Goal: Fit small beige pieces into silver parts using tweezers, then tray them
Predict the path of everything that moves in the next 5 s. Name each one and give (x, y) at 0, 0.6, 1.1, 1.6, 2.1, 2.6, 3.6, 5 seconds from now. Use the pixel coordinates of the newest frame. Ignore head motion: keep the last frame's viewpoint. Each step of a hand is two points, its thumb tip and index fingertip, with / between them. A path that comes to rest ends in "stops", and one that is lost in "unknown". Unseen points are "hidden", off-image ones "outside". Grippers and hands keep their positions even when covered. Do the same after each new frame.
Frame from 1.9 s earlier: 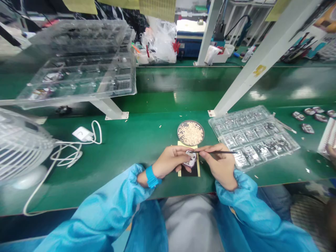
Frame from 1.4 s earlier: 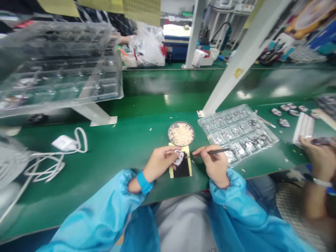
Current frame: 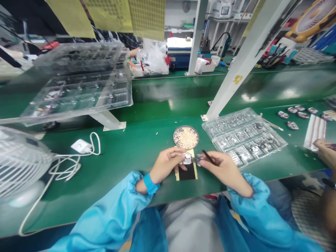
black tweezers: (208, 157) (198, 155) (198, 152) (195, 149) (195, 149) (199, 152) (201, 154) (200, 156)
small dark metallic insert: (196, 160) (188, 155) (187, 154) (187, 154) (187, 154) (187, 154) (188, 155) hidden
left hand: (187, 156)/(186, 153) (189, 163)/(188, 149) (188, 160)/(188, 148) (188, 161)/(188, 149) (189, 162)/(188, 149) (187, 160)/(189, 147) (184, 154)/(189, 148) (184, 159)/(189, 154)
right hand: (200, 162)/(198, 158) (191, 157)/(196, 166) (190, 156)/(195, 159) (190, 155)/(190, 152) (190, 156)/(190, 152) (190, 157)/(190, 152) (190, 158)/(191, 152) (190, 158)/(188, 154)

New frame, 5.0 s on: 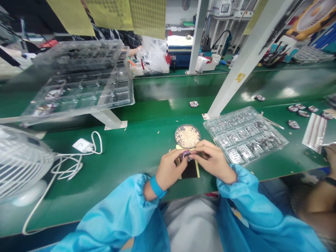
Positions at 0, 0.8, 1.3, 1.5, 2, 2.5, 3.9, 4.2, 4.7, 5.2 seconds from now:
black tweezers: (202, 155) (203, 138) (221, 144) (219, 147) (209, 145) (211, 147) (206, 155) (210, 155) (274, 142) (274, 139)
silver and purple housing: (186, 155) (179, 146) (154, 111) stops
silver and purple housing: (194, 104) (194, 104) (194, 104) (194, 103) (186, 155) (186, 160) (186, 161) (186, 162) (189, 155) (189, 157)
left hand: (186, 158)/(191, 152) (180, 147)/(180, 140) (186, 107)/(182, 98) (198, 108)/(194, 104) (189, 154)/(190, 152) (184, 160)/(190, 156) (184, 165)/(193, 155) (184, 164)/(192, 156) (187, 159)/(191, 151) (190, 161)/(194, 153)
right hand: (192, 156)/(190, 153) (199, 138)/(196, 136) (215, 147)/(210, 150) (210, 150)/(209, 148) (200, 148)/(201, 145) (202, 150)/(204, 148) (196, 161)/(196, 157) (201, 160)/(202, 160) (263, 140)/(262, 144) (260, 141)/(264, 146)

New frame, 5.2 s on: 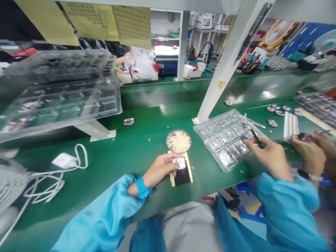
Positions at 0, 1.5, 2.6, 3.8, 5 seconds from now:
black tweezers: (256, 138) (191, 153) (188, 155) (186, 146) (211, 153)
silver and purple housing: (179, 163) (180, 158) (181, 161) (164, 144) (132, 126)
silver and purple housing: (30, 106) (30, 106) (30, 106) (30, 106) (22, 101)
small dark metallic insert: (245, 139) (181, 158) hidden hidden hidden
left hand: (182, 166)/(185, 158) (180, 163)/(184, 150) (183, 164)/(184, 157) (164, 143)/(167, 135) (27, 89)/(17, 86)
right hand: (244, 141)/(249, 145) (183, 158)/(187, 163) (179, 160)/(181, 160) (182, 148)/(181, 149) (199, 157)/(198, 156)

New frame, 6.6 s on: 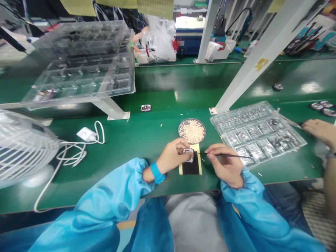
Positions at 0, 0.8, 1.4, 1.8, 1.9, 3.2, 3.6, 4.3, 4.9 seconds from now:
black tweezers: (227, 155) (215, 156) (299, 156) (290, 139) (284, 141) (214, 155) (209, 158) (203, 155) (215, 152)
small dark metallic insert: hidden hidden hidden (279, 140) (272, 141) (196, 153) (195, 155) (191, 155) (203, 156)
left hand: (194, 155)/(188, 149) (190, 156)/(189, 150) (191, 152)/(190, 148) (192, 150)/(192, 145) (190, 147)/(191, 144) (193, 153)/(191, 146) (187, 154)/(194, 146) (185, 156)/(196, 147) (191, 155)/(190, 148)
right hand: (209, 155)/(211, 154) (202, 156)/(201, 154) (281, 152)/(271, 149) (280, 142)/(280, 136) unknown

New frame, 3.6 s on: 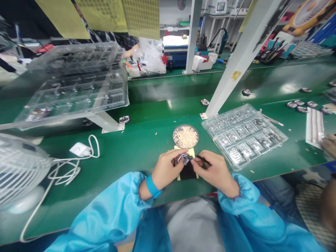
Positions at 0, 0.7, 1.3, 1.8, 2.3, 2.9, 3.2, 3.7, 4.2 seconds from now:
black tweezers: (203, 160) (197, 158) (208, 154) (201, 157) (199, 152) (199, 152) (198, 150) (197, 148) (200, 147)
small dark metallic insert: (190, 159) (186, 159) (197, 159) (187, 159) (186, 156) (186, 155) (185, 155) hidden hidden
left hand: (183, 159)/(189, 151) (181, 162)/(190, 152) (186, 160)/(185, 153) (182, 151)/(187, 150) (188, 162)/(189, 149) (187, 161)/(188, 147) (188, 161)/(188, 148) (185, 157)/(189, 152) (184, 156)/(189, 151)
right hand: (194, 161)/(200, 166) (192, 161)/(191, 163) (199, 158)/(204, 161) (191, 161)/(193, 164) (190, 157)/(193, 163) (190, 156)/(194, 161) (188, 155)/(191, 152) (184, 154)/(189, 156) (190, 151)/(189, 148)

